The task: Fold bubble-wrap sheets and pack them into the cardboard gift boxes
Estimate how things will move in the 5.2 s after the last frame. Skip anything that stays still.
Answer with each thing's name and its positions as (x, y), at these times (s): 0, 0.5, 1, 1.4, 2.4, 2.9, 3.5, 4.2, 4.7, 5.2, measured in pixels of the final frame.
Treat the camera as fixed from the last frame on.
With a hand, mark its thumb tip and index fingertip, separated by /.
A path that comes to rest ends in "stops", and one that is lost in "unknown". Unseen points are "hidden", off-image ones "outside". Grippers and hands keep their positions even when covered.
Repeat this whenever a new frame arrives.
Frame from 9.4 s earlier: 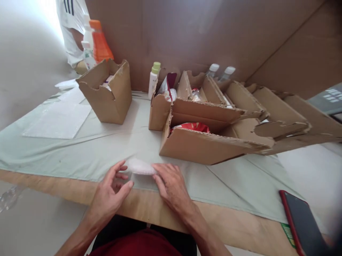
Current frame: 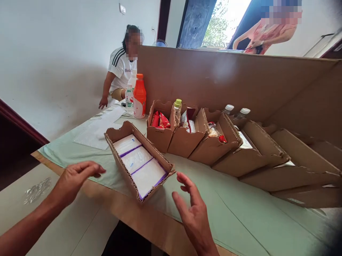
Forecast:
cardboard box with white and purple packs: (139, 162) (155, 169) (201, 172) (195, 168) (205, 165) stops
long bubble-wrap sheet: (104, 130) (104, 130) (104, 130) (104, 130) (106, 129) (103, 128) (160, 213) (171, 217) (188, 213) (186, 210)
left hand: (103, 167)/(104, 170) (132, 174)/(129, 158) (171, 181)/(168, 168) (170, 179)/(165, 173) (106, 135)/(107, 130) (109, 128)/(106, 124) (159, 200)/(148, 207) (159, 201)/(150, 179) (160, 191)/(162, 175) (176, 192)/(171, 187)
right hand: (173, 190)/(177, 172) (186, 210)/(196, 178) (220, 199)/(218, 187) (216, 196)/(217, 183) unknown

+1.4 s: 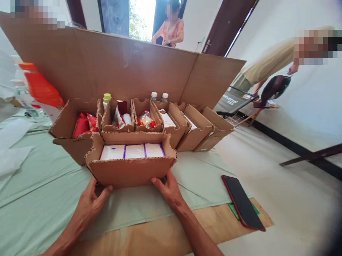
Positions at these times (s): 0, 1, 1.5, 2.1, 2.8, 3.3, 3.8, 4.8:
cardboard box with white and purple packs: (131, 161) (136, 155) stops
long bubble-wrap sheet: (11, 161) outside outside (98, 237) (119, 225) (134, 209) (136, 204) (139, 209)
left hand: (112, 184)/(108, 180) outside outside (85, 227)/(73, 246) (97, 222)/(87, 199) (99, 207)/(98, 187) (117, 197)/(116, 192) (106, 213)/(106, 203)

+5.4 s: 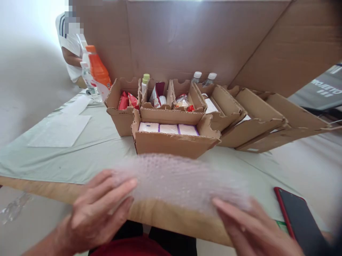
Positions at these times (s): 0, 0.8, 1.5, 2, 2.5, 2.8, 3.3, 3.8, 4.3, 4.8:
cardboard box with white and purple packs: (172, 134) (172, 134) (172, 134) (172, 134) (174, 149) (180, 124) (76, 166) (58, 162) (90, 111) (101, 104)
long bubble-wrap sheet: (176, 181) (173, 131) stops
left hand: (127, 193)/(144, 178) (149, 129)/(142, 130) (151, 120)/(151, 124) (129, 133)/(127, 124) (147, 161)/(129, 133) (150, 146)/(131, 117) (72, 191)/(48, 176) (62, 194)/(15, 187) (103, 131)/(66, 118) (112, 127)/(81, 116)
right hand: (221, 210)/(210, 196) (201, 137)/(210, 137) (197, 121)/(203, 130) (229, 140)/(226, 132) (197, 164)/(207, 141) unknown

